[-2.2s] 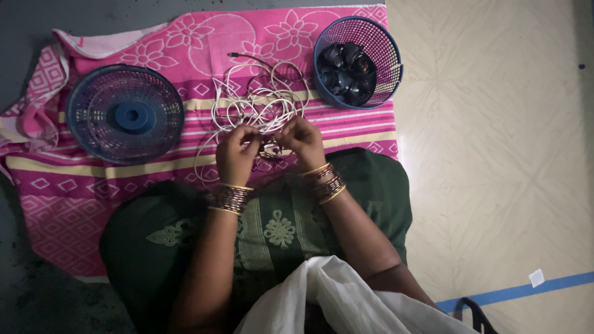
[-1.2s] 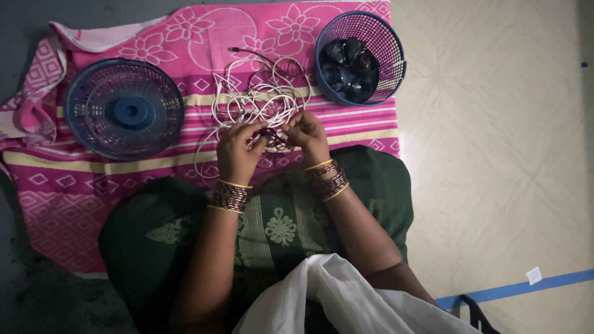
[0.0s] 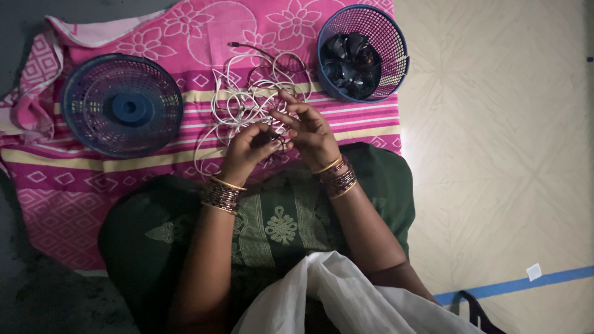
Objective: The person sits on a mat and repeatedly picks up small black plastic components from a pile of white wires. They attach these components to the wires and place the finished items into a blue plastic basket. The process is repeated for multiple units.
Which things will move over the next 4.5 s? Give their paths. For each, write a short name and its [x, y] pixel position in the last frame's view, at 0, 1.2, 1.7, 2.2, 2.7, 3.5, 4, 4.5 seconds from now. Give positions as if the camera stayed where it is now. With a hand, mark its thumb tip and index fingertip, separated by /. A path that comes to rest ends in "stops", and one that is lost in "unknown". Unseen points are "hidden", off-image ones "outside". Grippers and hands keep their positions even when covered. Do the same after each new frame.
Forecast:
tangled thin dark cable: [277, 139] [265, 142] [270, 134] [265, 140] [255, 136] [244, 128] [241, 139] [256, 141]
left hand: [274, 143]/[274, 138] [282, 147]/[269, 125] [267, 136]/[265, 122] [262, 140]/[257, 138] [241, 133]/[235, 132] [209, 128]/[217, 121] [217, 131]/[226, 126] [244, 132]/[247, 126]
right hand: [292, 136]/[291, 110] [280, 133]/[282, 130] [291, 127]/[290, 125] [288, 131]/[288, 128] [303, 122]/[301, 128] [313, 117]/[312, 122] [298, 123]/[298, 118] [269, 145]/[270, 131]

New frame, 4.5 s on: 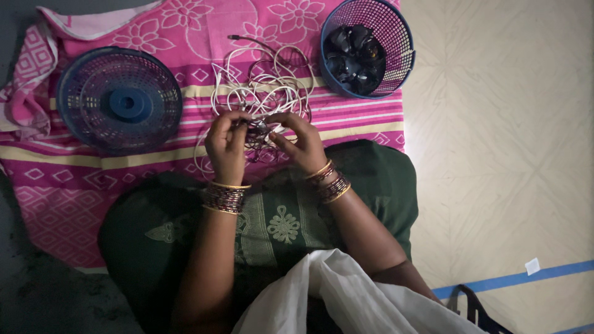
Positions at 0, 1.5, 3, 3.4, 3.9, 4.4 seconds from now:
tangled thin dark cable: [256, 133] [255, 120] [258, 138] [259, 136] [261, 137] [283, 151]
left hand: [244, 123]/[247, 117] [231, 116]/[239, 116] [247, 121]/[240, 94] [246, 119]/[232, 96] [269, 131]/[260, 113] [287, 159]/[288, 152]
right hand: [270, 138]/[271, 122] [278, 131]/[284, 122] [271, 159]/[261, 138] [273, 156]/[266, 147] [313, 127]/[293, 116] [321, 116]/[342, 68]

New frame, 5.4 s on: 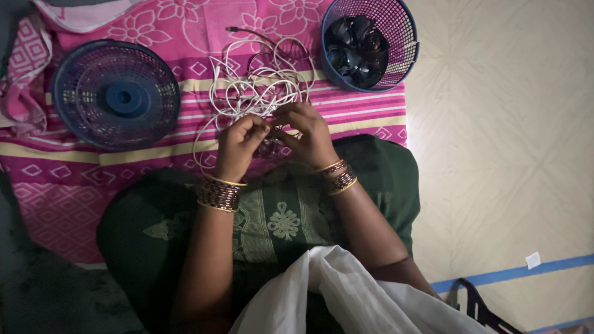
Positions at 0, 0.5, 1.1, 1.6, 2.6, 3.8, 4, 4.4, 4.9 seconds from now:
tangled thin dark cable: [272, 135] [269, 131] [283, 129] [274, 128] [277, 131] [245, 129] [248, 130] [261, 136] [256, 124]
left hand: [267, 128]/[267, 125] [256, 125]/[261, 117] [275, 126]/[270, 112] [276, 131]/[271, 116] [271, 128]/[269, 117] [227, 118]/[235, 113] [230, 118]/[240, 116] [251, 125]/[258, 121] [244, 118]/[245, 118]
right hand: [276, 135]/[278, 122] [293, 126]/[296, 124] [314, 111]/[303, 112] [333, 97]/[324, 103] [351, 89]/[343, 93] [265, 148]/[267, 130] [262, 150]/[268, 134] [278, 132]/[281, 126] [280, 133]/[280, 120]

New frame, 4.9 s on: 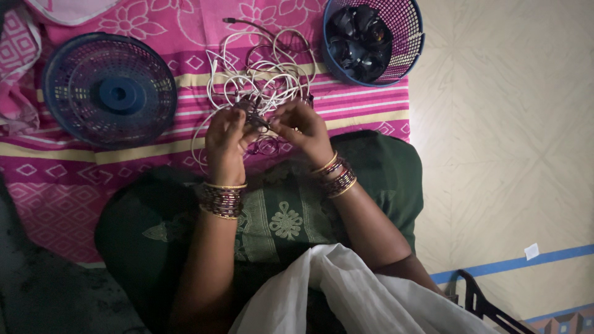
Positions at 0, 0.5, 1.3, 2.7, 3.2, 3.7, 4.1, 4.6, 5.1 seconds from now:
tangled thin dark cable: [253, 119] [262, 123] [262, 125] [274, 130] [257, 130] [254, 122] [254, 113] [246, 107] [248, 115]
left hand: [241, 113]/[243, 113] [258, 120]/[244, 105] [240, 124]/[241, 115] [265, 129]/[263, 126] [249, 127]/[238, 111] [251, 117]/[237, 110] [244, 113]/[237, 106] [230, 103]/[230, 104] [237, 110]/[233, 114]
right hand: [279, 128]/[279, 114] [277, 128]/[277, 124] [279, 128]/[289, 111] [277, 132]/[285, 127] [289, 131]/[294, 127] [316, 136]/[310, 124] [356, 136]/[347, 73] [353, 90]/[342, 71] [283, 112]/[282, 96]

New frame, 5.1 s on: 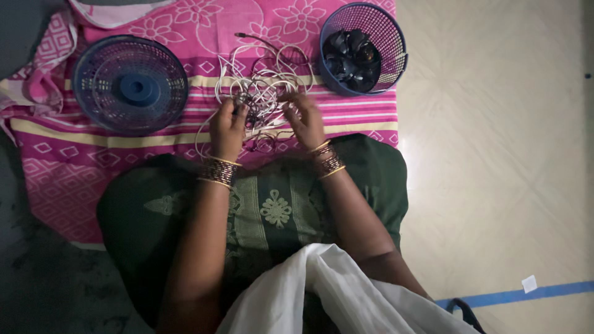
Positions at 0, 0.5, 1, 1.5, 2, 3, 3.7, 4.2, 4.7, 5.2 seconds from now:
tangled thin dark cable: [254, 111] [246, 114] [257, 107] [252, 91] [235, 86] [225, 91] [240, 96] [268, 105] [273, 117] [276, 123]
left hand: [245, 105]/[241, 109] [239, 109]/[234, 113] [255, 113]/[249, 98] [248, 101]/[240, 87] [228, 97]/[215, 81] [217, 94]/[210, 93] [238, 97]/[230, 92] [266, 107]/[259, 104] [264, 102]/[261, 100] [272, 111]/[274, 114]
right hand: [283, 109]/[283, 98] [291, 111]/[287, 119] [311, 93]/[298, 85] [305, 98]/[299, 96] [300, 100]/[295, 102] [315, 89]/[311, 92] [297, 104]/[303, 89] [283, 119]/[281, 101] [285, 118]/[286, 113] [287, 118]/[288, 114]

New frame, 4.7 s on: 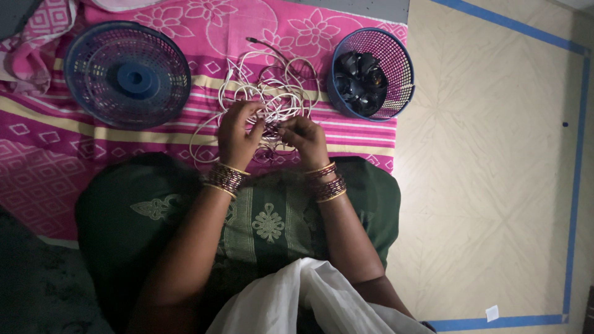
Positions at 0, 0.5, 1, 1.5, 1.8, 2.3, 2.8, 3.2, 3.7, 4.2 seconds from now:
tangled thin dark cable: [271, 131] [273, 138] [266, 122] [275, 131] [287, 130] [290, 129] [291, 129] [287, 134] [267, 123] [269, 147]
left hand: [264, 115]/[261, 112] [271, 124]/[271, 128] [219, 99]/[224, 98] [234, 106]/[245, 125] [263, 130]/[263, 141] [276, 138]/[268, 143] [274, 135]/[265, 140] [272, 135]/[274, 142] [262, 125]/[265, 129] [267, 128]/[265, 140]
right hand: [282, 133]/[284, 128] [284, 133]/[286, 130] [298, 121]/[298, 122] [310, 117]/[308, 117] [315, 116]/[313, 114] [323, 113]/[322, 112] [322, 114]/[322, 114] [299, 122]/[296, 107] [289, 134]/[292, 126] [276, 143]/[277, 137]

